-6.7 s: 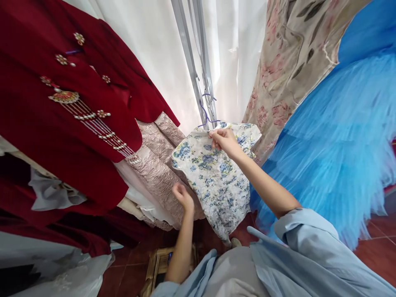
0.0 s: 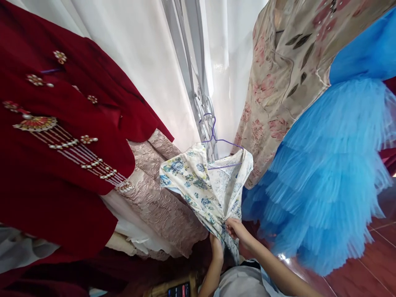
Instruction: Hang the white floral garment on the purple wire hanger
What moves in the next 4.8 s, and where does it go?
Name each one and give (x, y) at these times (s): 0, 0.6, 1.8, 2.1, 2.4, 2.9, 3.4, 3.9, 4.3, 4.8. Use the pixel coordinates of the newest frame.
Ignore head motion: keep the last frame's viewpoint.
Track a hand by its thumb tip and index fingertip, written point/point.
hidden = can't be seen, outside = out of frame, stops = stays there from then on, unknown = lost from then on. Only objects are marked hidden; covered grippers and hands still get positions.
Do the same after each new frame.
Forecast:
white floral garment: (209, 188) (209, 186) (222, 197) (232, 195) (236, 195) (222, 192) (220, 188) (222, 193) stops
right hand: (226, 223)/(229, 228) (225, 228)/(226, 234) (256, 156)/(259, 163) (261, 145)/(265, 149) (257, 144)/(259, 138) (224, 191)/(222, 181) (230, 191)/(227, 184) (229, 194)/(228, 189) (230, 190)/(232, 190) (218, 143)/(219, 141)

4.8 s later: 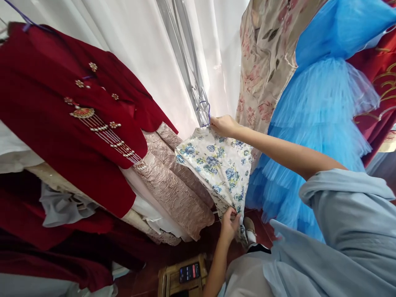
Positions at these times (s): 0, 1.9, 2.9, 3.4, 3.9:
white floral garment: (218, 167) (217, 172) (241, 219) (234, 216) (224, 188)
right hand: (211, 125)/(213, 124) (218, 166)/(213, 162) (226, 184)/(231, 189) (237, 203)/(232, 193) (242, 175)/(251, 178)

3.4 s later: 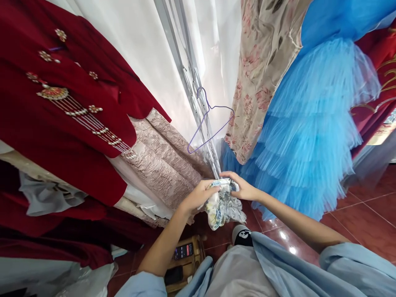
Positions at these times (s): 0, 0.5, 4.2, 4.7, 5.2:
white floral garment: (224, 205) (215, 178) (180, 190) (196, 172) (213, 154)
purple wire hanger: (210, 124) (210, 124) hidden hidden (198, 107)
left hand: (219, 187)/(222, 189) (176, 151)/(177, 154) unknown
right hand: (228, 192)/(224, 183) (234, 165)/(243, 169) (247, 191)/(243, 193) (247, 202)/(246, 205) (223, 167)/(224, 166)

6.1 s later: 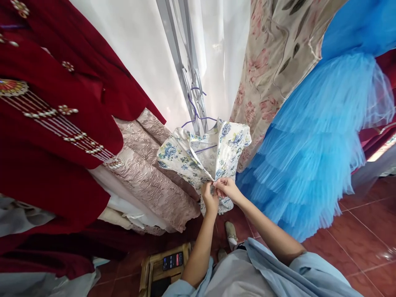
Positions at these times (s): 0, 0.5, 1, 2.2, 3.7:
white floral garment: (207, 161) (203, 159) (209, 158) (197, 173) (201, 154)
left hand: (216, 186)/(215, 184) (213, 186)/(215, 187) (195, 140)/(196, 135) (153, 148)/(159, 157) (142, 135)/(143, 130)
right hand: (212, 184)/(216, 189) (195, 135)/(199, 144) (199, 135)/(199, 141) (190, 190)/(189, 176) (228, 124)/(226, 126)

